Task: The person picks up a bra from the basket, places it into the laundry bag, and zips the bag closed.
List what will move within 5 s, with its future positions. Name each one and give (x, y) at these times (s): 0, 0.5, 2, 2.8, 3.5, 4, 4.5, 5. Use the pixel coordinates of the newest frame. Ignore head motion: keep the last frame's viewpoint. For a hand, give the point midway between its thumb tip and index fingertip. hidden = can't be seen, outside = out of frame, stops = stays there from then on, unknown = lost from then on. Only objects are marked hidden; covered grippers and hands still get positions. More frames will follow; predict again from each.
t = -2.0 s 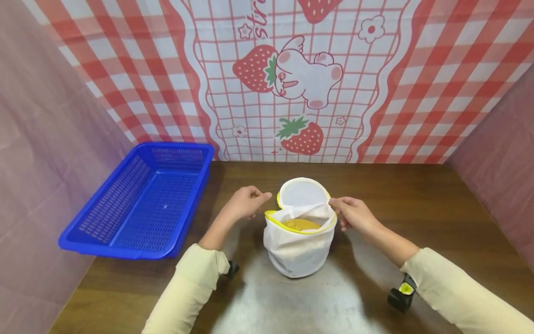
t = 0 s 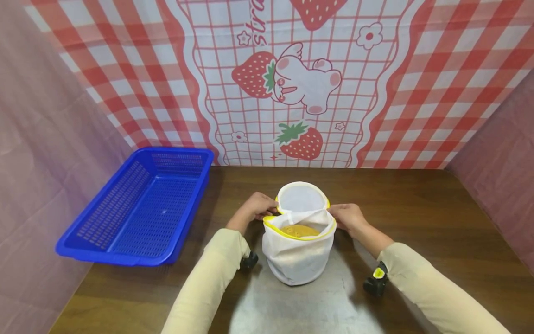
right hand: (330, 209) (329, 205) (330, 199) (330, 199) (330, 198) (332, 199) stops

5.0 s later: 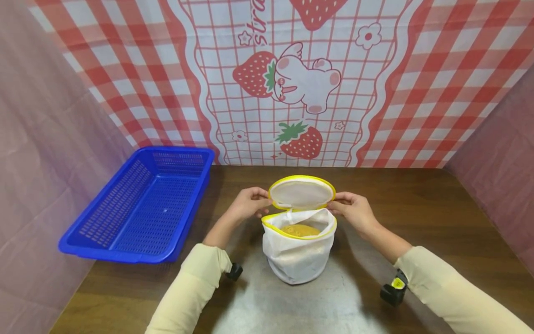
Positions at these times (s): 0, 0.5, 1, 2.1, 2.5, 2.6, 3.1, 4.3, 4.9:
left hand: (277, 199) (275, 201) (275, 203) (274, 208) (273, 205) (274, 205) (280, 210) (277, 205) (279, 206)
right hand: (333, 200) (332, 200) (331, 202) (334, 209) (335, 210) (334, 210) (339, 208) (315, 196) (308, 199)

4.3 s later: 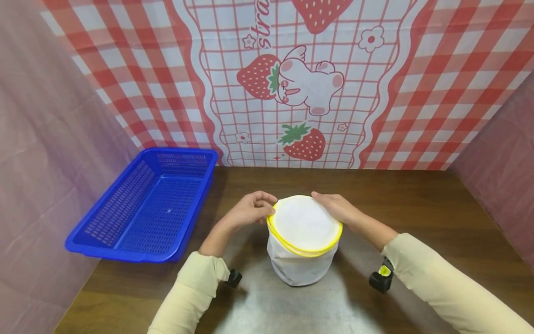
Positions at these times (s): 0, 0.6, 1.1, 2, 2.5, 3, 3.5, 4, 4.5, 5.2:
left hand: (280, 206) (282, 206) (286, 199) (302, 197) (303, 197) (300, 198) (298, 199) (296, 202) (302, 200) (301, 201)
right hand: (318, 197) (311, 200) (312, 202) (312, 203) (304, 203) stops

